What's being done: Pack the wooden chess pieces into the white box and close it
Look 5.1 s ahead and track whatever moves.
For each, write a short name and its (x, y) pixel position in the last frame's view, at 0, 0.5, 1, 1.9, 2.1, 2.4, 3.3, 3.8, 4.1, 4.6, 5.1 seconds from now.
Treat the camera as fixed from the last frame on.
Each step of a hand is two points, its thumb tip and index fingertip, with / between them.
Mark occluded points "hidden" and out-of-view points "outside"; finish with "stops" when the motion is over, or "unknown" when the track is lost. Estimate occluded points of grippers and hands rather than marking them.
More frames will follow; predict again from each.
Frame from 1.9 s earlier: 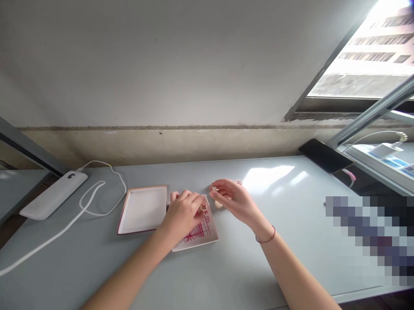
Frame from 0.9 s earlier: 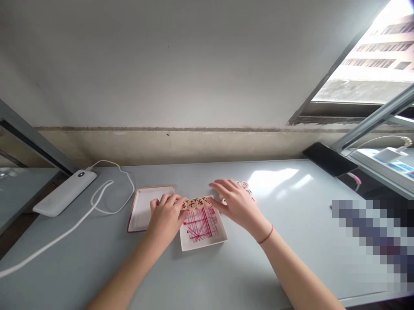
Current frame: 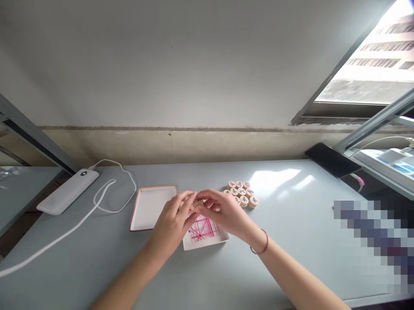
round wooden chess piece, red character: (199, 203) (207, 202) (189, 217) hidden hidden hidden hidden hidden hidden hidden hidden
round wooden chess piece, red character: (193, 207) (190, 217) hidden hidden hidden hidden hidden hidden hidden hidden hidden
round wooden chess piece, red character: (232, 184) (232, 184) (232, 184) (231, 182) (230, 182) (224, 176) (209, 203) (199, 214) stops
left hand: (197, 211)/(199, 193) (187, 219)/(190, 220) (181, 217)/(190, 202) (185, 210)/(192, 197) (186, 209)/(192, 196) (189, 207)/(191, 194) (196, 219)/(201, 211) (190, 224)/(198, 200) (191, 222)/(199, 200) (195, 221)/(201, 200) (194, 216)/(198, 200)
right hand: (198, 204)/(195, 199) (207, 205)/(202, 202) (192, 218)/(189, 218) (229, 184)/(229, 183) (230, 187)/(227, 183) (220, 182)/(217, 178) (208, 208)/(203, 206) (199, 219)/(196, 219) (197, 216)/(196, 224) (237, 182)/(236, 181) (236, 185)/(235, 184)

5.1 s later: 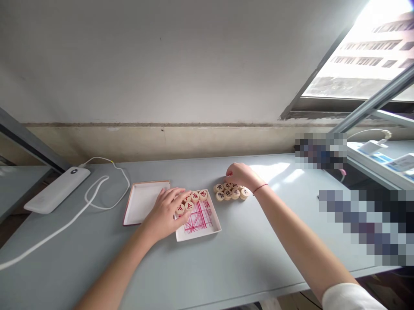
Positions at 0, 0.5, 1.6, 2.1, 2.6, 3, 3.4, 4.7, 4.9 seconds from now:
round wooden chess piece, red character: (230, 178) (202, 196) (199, 205) stops
round wooden chess piece, red character: (240, 178) (240, 178) (240, 178) (240, 178) (240, 177) (208, 199) (224, 184) (207, 201) (207, 201)
left hand: (187, 210)/(191, 194) (203, 204)/(207, 187) (193, 211)/(195, 192) (196, 210)/(194, 191) (194, 211)/(194, 190) (206, 209)/(209, 192) (203, 207)/(205, 212) (182, 202)/(182, 200) (180, 200)/(181, 200)
right hand: (228, 179)/(228, 178) (201, 198)/(199, 195) (202, 209)/(202, 209) (208, 197)/(208, 196) (238, 178)/(241, 181) (205, 206)/(203, 203) (221, 184)/(220, 185) (220, 189)/(219, 184) (217, 188)/(218, 183)

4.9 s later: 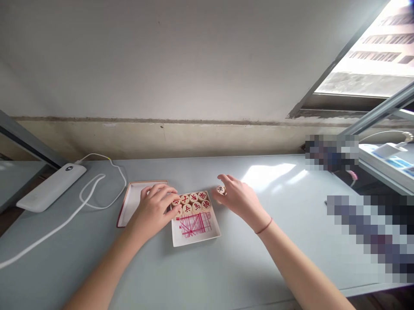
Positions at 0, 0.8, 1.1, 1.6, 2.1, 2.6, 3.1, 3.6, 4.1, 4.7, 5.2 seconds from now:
round wooden chess piece, black character: (221, 189) (194, 202) (206, 197) (184, 226) (180, 222) stops
round wooden chess piece, black character: (229, 188) (229, 188) (229, 188) (229, 188) (229, 188) (229, 188) (230, 188) (197, 196) (209, 196) (190, 220) (189, 220)
left hand: (177, 203)/(179, 202) (191, 209)/(194, 203) (184, 224)/(183, 227) (174, 203)/(175, 208) (176, 203)/(179, 206) (177, 203)/(181, 206) (178, 205)/(182, 209) (191, 211)/(193, 193) (191, 222)/(192, 227) (187, 223)/(191, 199) (186, 226)/(193, 199)
right hand: (218, 190)/(218, 185) (190, 210)/(191, 200) (204, 201)/(203, 194) (190, 228)/(186, 230) (190, 226)/(190, 230) (225, 188)/(222, 187) (225, 189)/(223, 186) (198, 198)/(198, 193) (208, 200)/(204, 196) (195, 223)/(195, 228) (215, 196)/(211, 194)

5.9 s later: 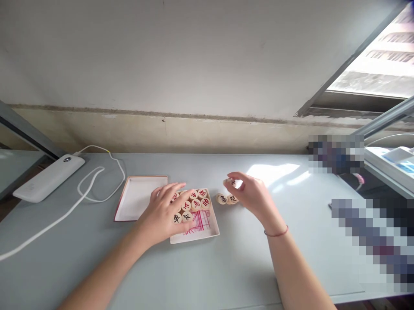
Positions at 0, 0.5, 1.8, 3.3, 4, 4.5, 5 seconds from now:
round wooden chess piece, black character: (232, 182) (197, 200) (198, 215) hidden (197, 214) stops
round wooden chess piece, black character: (245, 187) (245, 187) (245, 187) (214, 194) (214, 212) (210, 217) (208, 213)
left hand: (191, 219)/(194, 193) (194, 209)/(200, 200) (193, 222)/(193, 194) (208, 205)/(213, 195) (200, 216)/(200, 211) (195, 223)/(198, 208) (197, 219)/(201, 197)
right hand: (225, 184)/(225, 182) (198, 203)/(197, 199) (202, 217)/(205, 224) (213, 193)/(211, 191) (212, 219)/(209, 212) (214, 218)/(205, 219) (216, 209)/(213, 202)

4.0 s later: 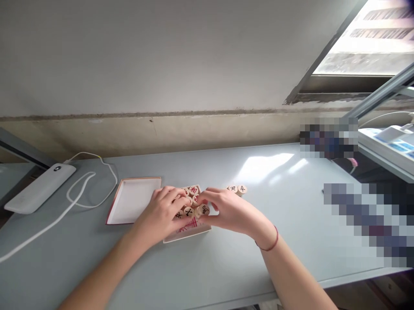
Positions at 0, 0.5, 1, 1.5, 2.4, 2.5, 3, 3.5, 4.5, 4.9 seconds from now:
round wooden chess piece, black character: (214, 194) (214, 194) (215, 194) (215, 193) (190, 203) (190, 204) (179, 220) (169, 231) hidden hidden
round wooden chess piece, black character: hidden hidden hidden hidden hidden (174, 228) (167, 235) hidden hidden hidden
round wooden chess piece, black character: (224, 193) (224, 193) (224, 193) (224, 193) (224, 193) (224, 193) (224, 193) (224, 193) (193, 201) (192, 201)
left hand: (192, 214)/(191, 209) (188, 221)/(190, 206) (189, 218)/(192, 194) (194, 217)/(198, 196) (172, 231)/(175, 232) (170, 233)/(172, 234) (173, 247)/(174, 233) (167, 242)/(169, 223) (182, 222)/(183, 206) (176, 219)/(180, 217)
right hand: (203, 216)/(199, 210) (205, 215)/(197, 216) (207, 206)/(204, 199) (214, 195)/(209, 197) (187, 209)/(187, 204) (187, 211)/(186, 205) (189, 227)/(176, 224) (167, 239)/(172, 240) (194, 206)/(191, 201) (190, 206)/(190, 200)

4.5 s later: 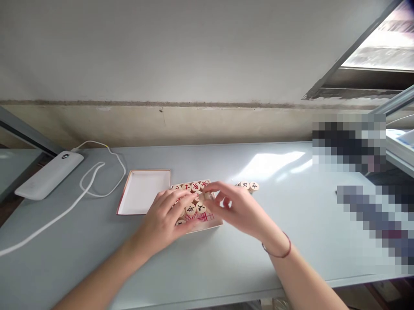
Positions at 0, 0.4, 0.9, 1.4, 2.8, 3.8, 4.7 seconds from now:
round wooden chess piece, black character: (207, 195) (208, 195) (214, 199) (196, 225) hidden hidden hidden
round wooden chess piece, black character: hidden (190, 213) (196, 224) hidden hidden hidden hidden
round wooden chess piece, black character: (245, 185) (245, 185) (245, 185) (245, 185) (214, 195) (218, 198) (202, 219)
left hand: (196, 216)/(198, 200) (190, 212)/(194, 210) (196, 228)/(199, 220) (199, 243)/(197, 213) (209, 216)/(213, 193) (204, 227)/(210, 217) (204, 226)/(207, 212)
right hand: (209, 201)/(204, 196) (206, 200)/(205, 194) (215, 204)/(208, 199) (201, 231)/(198, 225) (215, 203)/(211, 190) (216, 205)/(212, 199) (226, 195)/(226, 191)

